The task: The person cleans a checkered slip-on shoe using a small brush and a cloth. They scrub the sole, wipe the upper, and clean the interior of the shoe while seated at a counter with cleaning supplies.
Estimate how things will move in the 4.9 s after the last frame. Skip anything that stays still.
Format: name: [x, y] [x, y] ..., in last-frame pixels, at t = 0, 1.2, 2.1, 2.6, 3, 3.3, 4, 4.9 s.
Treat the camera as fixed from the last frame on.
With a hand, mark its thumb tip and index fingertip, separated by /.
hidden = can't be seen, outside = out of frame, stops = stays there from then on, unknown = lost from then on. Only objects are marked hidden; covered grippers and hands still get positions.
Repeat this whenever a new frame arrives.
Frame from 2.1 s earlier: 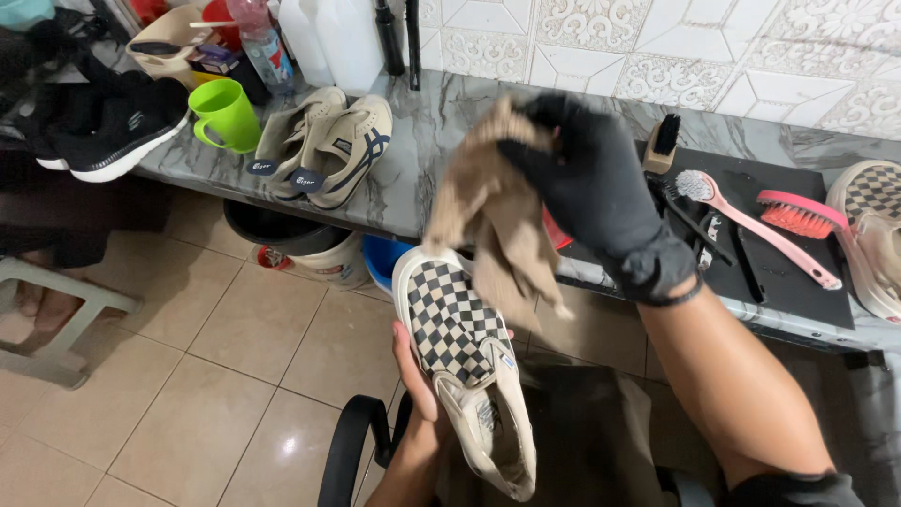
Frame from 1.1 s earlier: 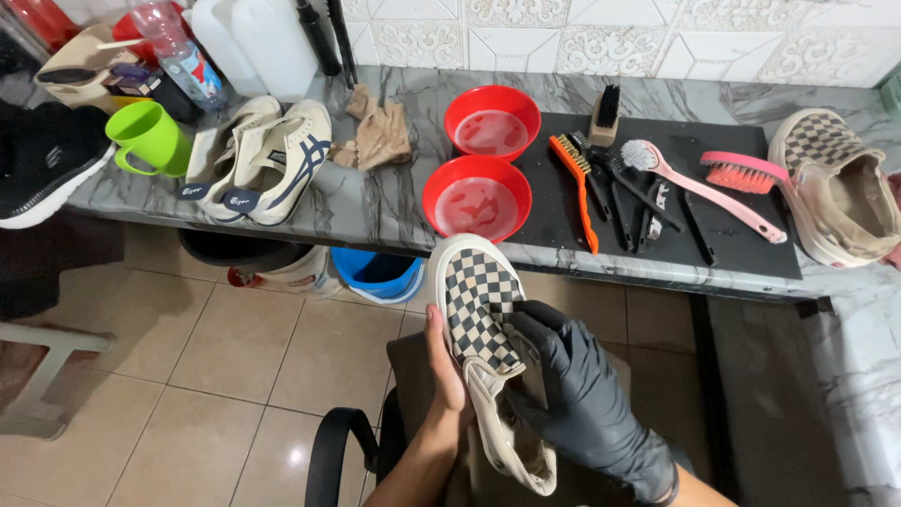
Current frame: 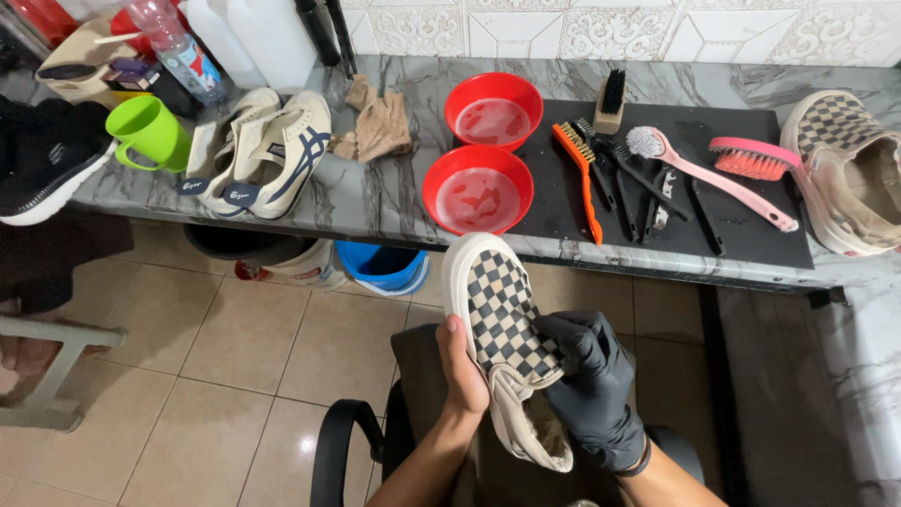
checkered slip-on shoe: [504, 352] [480, 328] [496, 325] [446, 315] [444, 314] [442, 313] [450, 326] [450, 323]
small black brush: [652, 187] [652, 187] [652, 187] [595, 184] [551, 181] [518, 179] [525, 188] [552, 294]
left hand: [452, 330]/[471, 318] [451, 329]/[430, 278] [512, 358]/[483, 308] [465, 338]/[423, 307] [477, 338]/[434, 308] [477, 335]/[435, 309] [496, 360]/[442, 306] [502, 355]/[452, 305]
right hand: [538, 352]/[540, 334] [520, 391]/[499, 353] [566, 379]/[524, 326] [641, 219]/[644, 192] [622, 161]/[625, 147] [539, 191]/[507, 176] [549, 200]/[534, 192] [556, 298]/[553, 297]

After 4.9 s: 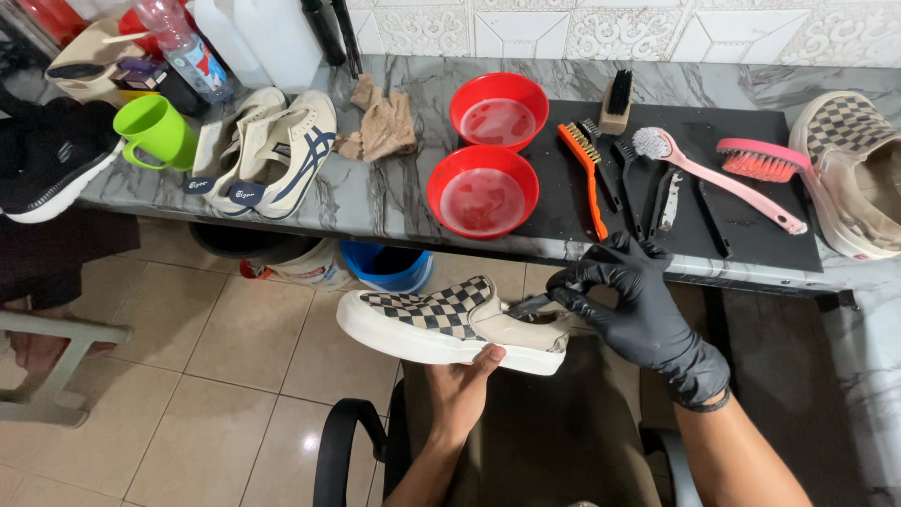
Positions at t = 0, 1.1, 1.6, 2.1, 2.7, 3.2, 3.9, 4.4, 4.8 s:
checkered slip-on shoe: [450, 325] [459, 330] [438, 329] [429, 349] [424, 359] [427, 352] [414, 347] [428, 378] [423, 409]
small black brush: [552, 297] [552, 293] [565, 305] [532, 320] [521, 325] [533, 185] [595, 251] [615, 401] [587, 460]
left hand: [502, 357]/[452, 307] [500, 367]/[447, 312] [493, 361]/[437, 318] [496, 369]/[459, 330] [508, 380]/[458, 345] [479, 389]/[425, 332] [464, 372]/[416, 328] [488, 398]/[427, 351] [487, 428]/[422, 381]
right hand: [556, 301]/[553, 299] [555, 298]/[547, 295] [567, 315]/[563, 313] [546, 319]/[545, 324] [532, 325]/[528, 326] [548, 199]/[547, 189] [569, 242]/[586, 246] [589, 347]/[614, 380] [577, 378]/[602, 408]

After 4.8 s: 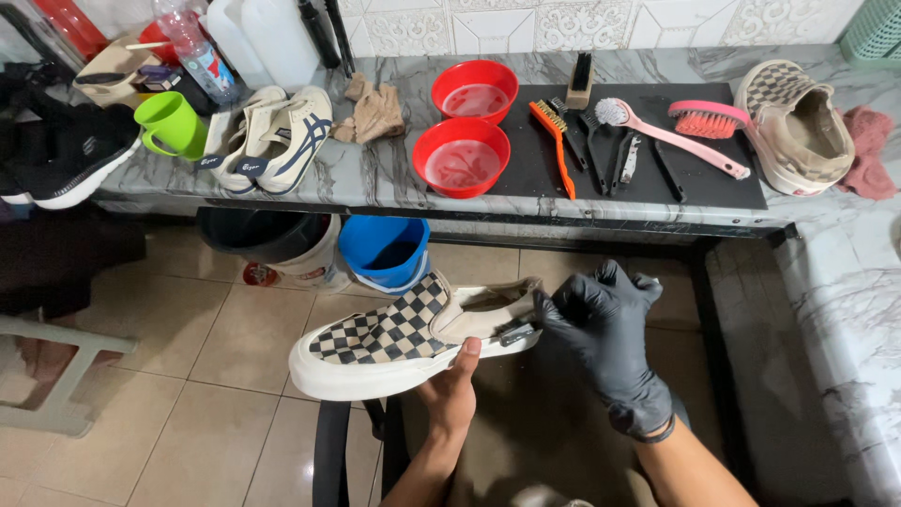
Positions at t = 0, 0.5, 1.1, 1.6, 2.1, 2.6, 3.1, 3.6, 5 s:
checkered slip-on shoe: [415, 338] [405, 332] [412, 313] [417, 331] [396, 339] [385, 351] [396, 393] [388, 388] [374, 382]
small black brush: [546, 321] [570, 254] [492, 153] [578, 320] [544, 343] [565, 312] [560, 302] [527, 318] [519, 319]
left hand: [473, 350]/[415, 317] [437, 343]/[405, 318] [380, 326]/[417, 289] [437, 352]/[423, 318] [441, 361]/[399, 325] [461, 367]/[423, 342] [495, 392]/[436, 352] [490, 381]/[429, 345] [470, 375]/[443, 340]
right hand: [550, 294]/[572, 318] [565, 234]/[584, 247] [516, 170]/[505, 164] [576, 321]/[579, 328] [544, 344]/[545, 344] [560, 320]/[565, 325] [550, 311]/[556, 310] [530, 315]/[532, 311] [516, 320]/[517, 316]

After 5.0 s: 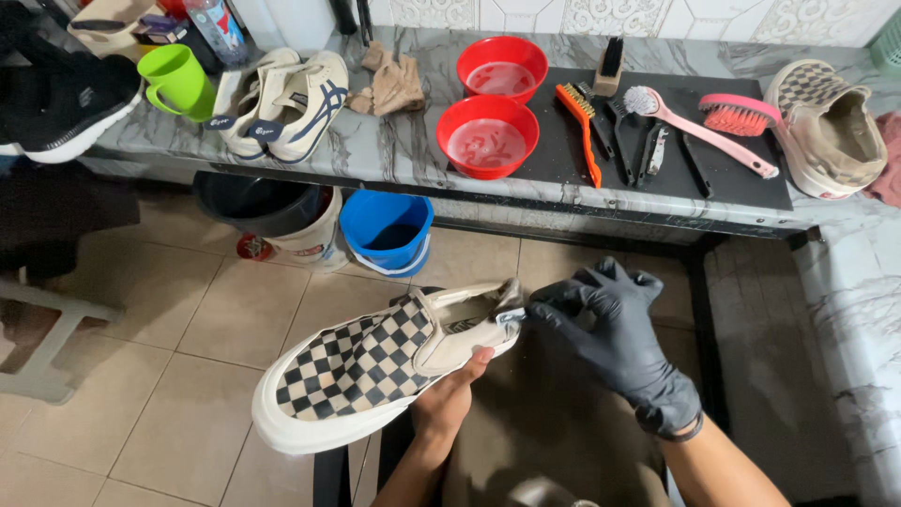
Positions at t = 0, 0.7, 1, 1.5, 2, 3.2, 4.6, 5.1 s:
checkered slip-on shoe: [387, 362] [385, 349] [380, 339] [394, 326] [447, 316] [434, 313] [418, 319] [411, 315]
small black brush: [546, 307] [578, 246] [562, 167] [520, 151] [554, 279] [581, 289] [551, 331] [559, 322]
left hand: [487, 360]/[459, 323] [466, 354]/[428, 331] [445, 368]/[390, 325] [429, 358]/[399, 313] [413, 320]/[462, 290] [414, 326]/[458, 295] [414, 325]/[432, 302] [413, 323]/[424, 302]
right hand: [543, 308]/[544, 303] [577, 245]/[585, 248] [579, 189]/[579, 170] [542, 162]/[527, 153] [568, 286]/[558, 284] [571, 309]/[564, 299] [559, 345]/[570, 345] [551, 340]/[567, 344]

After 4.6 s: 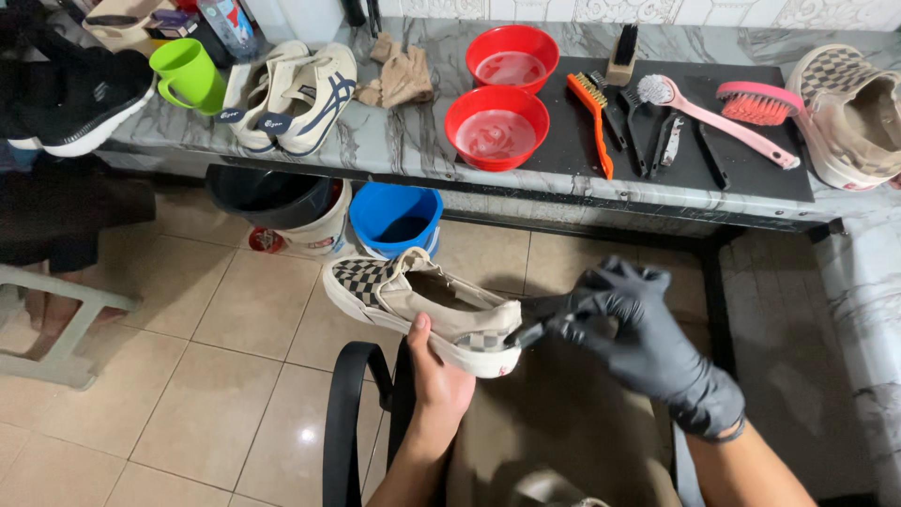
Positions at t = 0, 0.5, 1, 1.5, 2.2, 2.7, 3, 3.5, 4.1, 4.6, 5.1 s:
checkered slip-on shoe: [422, 310] [415, 306] [421, 308] [388, 315] [385, 319] [381, 321] [384, 322] [382, 310] [407, 307] [420, 321] [440, 325]
small black brush: [556, 323] [564, 313] [564, 325] [552, 328] [579, 299] [540, 326] [550, 314] [590, 213] [532, 138] [541, 139] [534, 325]
left hand: [417, 316]/[437, 293] [416, 314]/[428, 292] [423, 316]/[430, 293] [430, 334]/[391, 305] [447, 333]/[393, 305] [441, 331]/[393, 307] [441, 333]/[392, 310] [415, 325]/[387, 299] [378, 312]/[433, 288] [390, 322]/[452, 316] [420, 329]/[462, 310]
right hand: [564, 336]/[575, 336] [556, 331]/[572, 335] [560, 337]/[575, 344] [547, 332]/[555, 332] [572, 313]/[566, 309] [532, 333]/[522, 320] [540, 329]/[536, 325] [586, 220]/[589, 216] [544, 138]/[545, 136] [570, 156]/[555, 149] [541, 327]/[537, 334]

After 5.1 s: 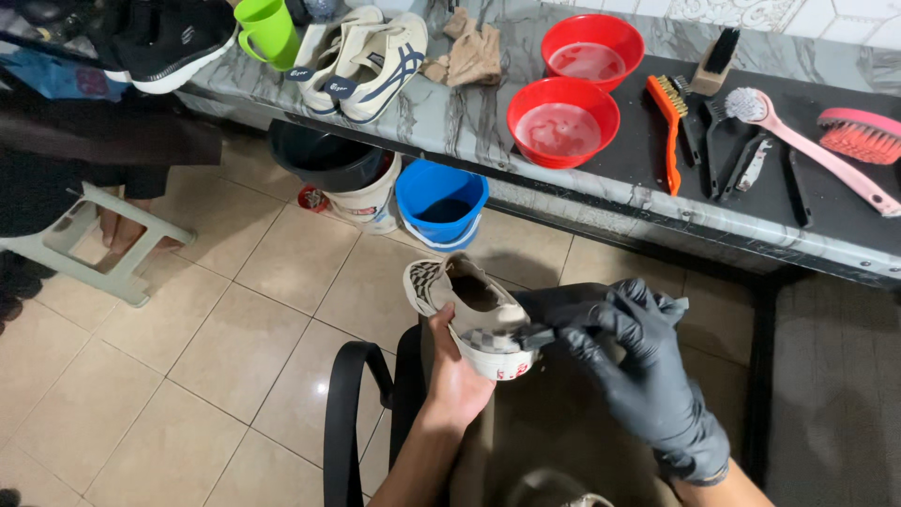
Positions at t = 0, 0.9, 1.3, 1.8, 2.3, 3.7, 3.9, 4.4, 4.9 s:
checkered slip-on shoe: [469, 313] [459, 313] [475, 321] [485, 322] [487, 326] stops
small black brush: [566, 331] [582, 324] [544, 353] [537, 367] [556, 335] [558, 305] [551, 325] [530, 349] [556, 315]
left hand: [449, 313]/[494, 302] [438, 315]/[482, 303] [445, 315]/[504, 317] [458, 317]/[513, 340] [460, 316]/[509, 317] [457, 317]/[516, 346] [459, 318]/[521, 351] stops
right hand: [572, 334]/[567, 341] [582, 330]/[577, 331] [553, 356]/[546, 356] [547, 365]/[533, 363] [557, 338]/[559, 356] [551, 321]/[542, 325] [552, 332]/[530, 348] [534, 354]/[524, 351] [546, 329]/[529, 340]

